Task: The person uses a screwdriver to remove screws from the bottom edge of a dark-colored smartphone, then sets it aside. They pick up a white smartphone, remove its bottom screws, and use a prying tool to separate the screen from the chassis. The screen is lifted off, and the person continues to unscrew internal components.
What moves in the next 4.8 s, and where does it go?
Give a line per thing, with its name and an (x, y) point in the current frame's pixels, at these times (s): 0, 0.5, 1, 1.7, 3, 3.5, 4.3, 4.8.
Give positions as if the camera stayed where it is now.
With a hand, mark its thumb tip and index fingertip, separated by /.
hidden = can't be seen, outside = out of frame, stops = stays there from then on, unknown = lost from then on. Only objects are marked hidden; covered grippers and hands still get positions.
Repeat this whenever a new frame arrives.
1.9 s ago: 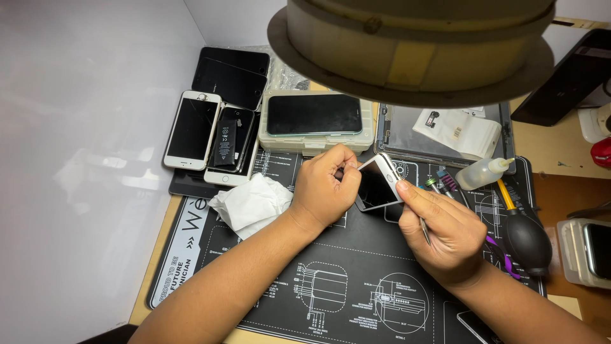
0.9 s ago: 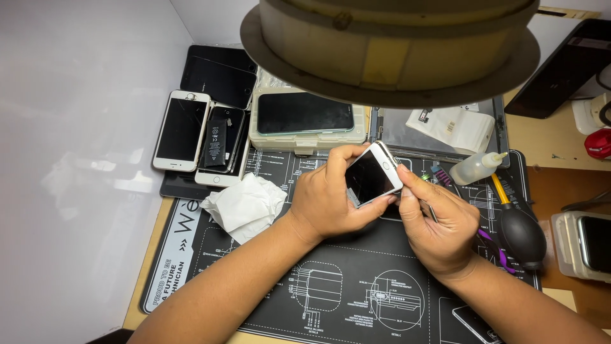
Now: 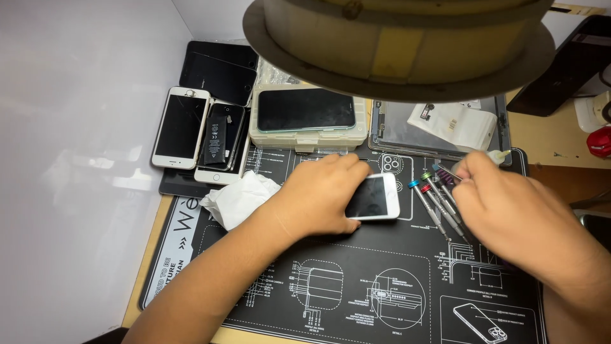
white phone screen assembly: (368, 197) (368, 204) (371, 207) (378, 205) (326, 195) (318, 193) stops
silver phone chassis: (368, 205) (368, 212) (371, 227) (382, 229) (359, 216) (352, 215) (339, 214) (339, 216)
flat metal prying tool: (449, 173) hidden hidden hidden hidden hidden (447, 223) (447, 223)
left hand: (354, 227)/(360, 178) (348, 234)/(359, 186) (355, 245)/(359, 191) (372, 238)/(359, 192) (312, 235)/(328, 188) (309, 234)/(326, 193) (313, 232)/(318, 191) (313, 234)/(320, 190)
right hand: (467, 182)/(465, 185) (459, 211)/(464, 220) (439, 219)/(453, 210) (422, 216)/(414, 188) (385, 247)/(397, 205) (375, 215)/(370, 215) (342, 198)/(341, 199) (341, 192)/(343, 198)

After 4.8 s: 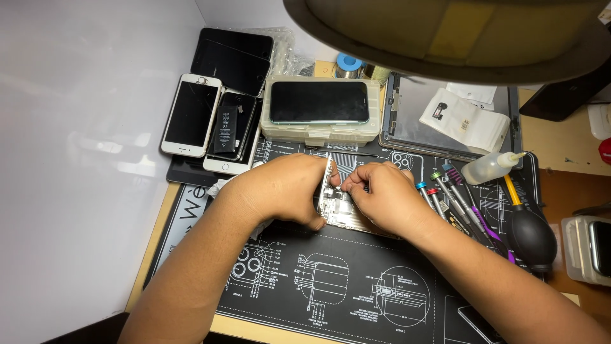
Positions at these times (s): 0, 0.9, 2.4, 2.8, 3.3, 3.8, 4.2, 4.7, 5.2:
right hand: (350, 188)/(352, 194) (346, 198)/(351, 197) (351, 188)/(352, 191) (346, 198)/(347, 196) (341, 198)/(347, 196) (343, 197)/(347, 196) (343, 197)/(347, 196) (348, 190)/(350, 194) (346, 196)/(346, 193)

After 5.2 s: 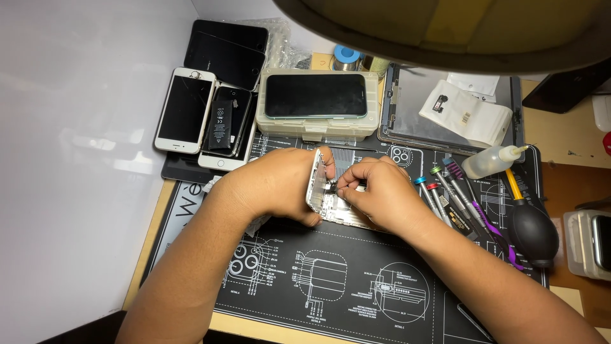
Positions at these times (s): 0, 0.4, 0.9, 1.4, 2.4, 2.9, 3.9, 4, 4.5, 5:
white phone screen assembly: (316, 181) (317, 181) (317, 181) (313, 179) (350, 152) (361, 143) (429, 133) (428, 133) (432, 137) (448, 129)
silver phone chassis: (346, 211) (342, 211) (342, 212) (349, 211) (359, 209) (359, 209) (368, 213) (367, 213) (355, 202) (334, 185)
left hand: (318, 227)/(327, 174) (318, 226)/(326, 172) (318, 226)/(326, 172) (316, 226)/(323, 175) (327, 184)/(343, 174) (332, 125)/(341, 100) (355, 231)/(360, 184) (354, 235)/(360, 185) (333, 225)/(342, 177) (316, 206)/(318, 168)
right hand: (344, 192)/(344, 189) (337, 192)/(343, 190) (340, 192)/(345, 191) (347, 187)/(346, 186) (403, 146)/(380, 135) (387, 152)/(396, 151) (420, 157)/(438, 139) (417, 154)/(437, 138) (430, 141)/(442, 134) (448, 141)/(456, 116)

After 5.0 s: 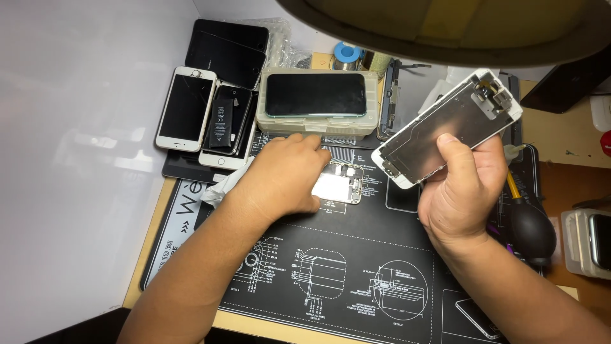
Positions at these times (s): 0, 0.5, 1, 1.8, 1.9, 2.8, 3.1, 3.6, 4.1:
white phone screen assembly: (446, 128) (448, 127) (374, 159) (384, 226) stops
silver phone chassis: (333, 183) (318, 175) stops
red-capped precision screwdriver: (440, 207) (440, 207) (440, 207) (440, 207) (440, 207) (440, 179) (425, 171) (442, 215) (435, 213)
left hand: (316, 205)/(318, 167) (380, 206)/(365, 174) (355, 125)/(363, 122) (385, 253)/(392, 209) (385, 253)/(388, 213) (384, 252)/(385, 213) (381, 252)/(382, 214) (381, 253)/(382, 210) (380, 253)/(382, 208)
right hand: (446, 139)/(454, 116) (438, 135)/(457, 107) (439, 219)/(422, 192) (430, 209)/(462, 216) (433, 210)/(456, 210) (435, 184)/(456, 196) (431, 166)/(436, 178) (428, 220)/(473, 210) (424, 217)/(461, 203)

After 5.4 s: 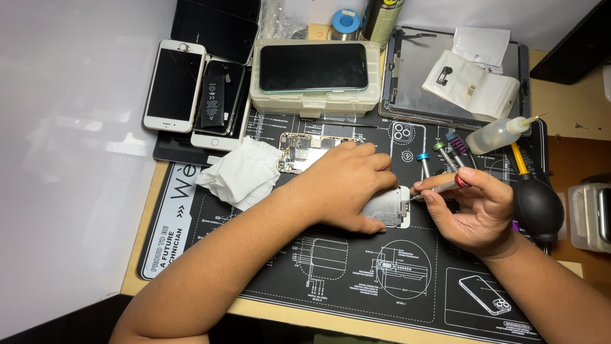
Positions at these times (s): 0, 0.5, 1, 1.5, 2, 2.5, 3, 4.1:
red-capped precision screwdriver: (442, 188) (439, 195) (436, 194) (435, 193) (439, 187) (451, 181) (441, 175) (436, 203)
left hand: (383, 232)/(384, 188) (382, 232)/(383, 187) (383, 232)/(385, 186) (383, 232)/(384, 187) (383, 231)/(386, 187) (383, 231)/(386, 187) (399, 219)/(397, 167) (381, 234)/(384, 180)
right hand: (429, 196)/(465, 177) (420, 201)/(462, 189) (434, 200)/(463, 186) (422, 200)/(459, 183) (421, 198)/(465, 174) (440, 192)/(481, 168) (426, 175)/(428, 168) (428, 210)/(460, 189)

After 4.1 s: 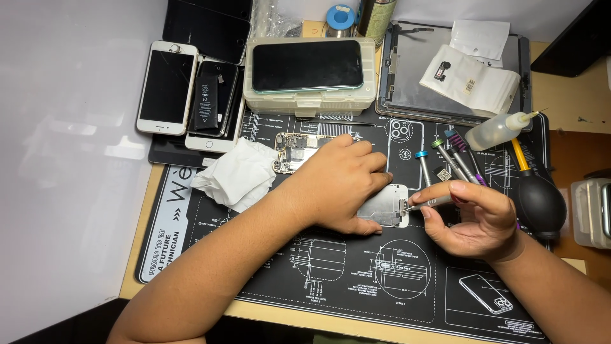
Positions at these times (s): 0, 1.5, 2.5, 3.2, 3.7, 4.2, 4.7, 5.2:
red-capped precision screwdriver: (433, 203) (424, 208) (427, 205) (435, 199) (441, 194) (443, 183) (441, 183) (438, 191)
left hand: (379, 234)/(381, 179) (382, 229)/(378, 183) (381, 228)/(378, 180) (381, 228)/(377, 180) (380, 232)/(387, 174) (389, 207)/(385, 167) (389, 208)/(387, 175) (383, 208)/(377, 176)
right hand: (426, 209)/(457, 189) (413, 213)/(432, 197) (413, 211)/(438, 195) (418, 207)/(447, 184) (427, 204)/(468, 175) (424, 184)/(430, 164) (422, 183)/(432, 160) (423, 199)/(462, 174)

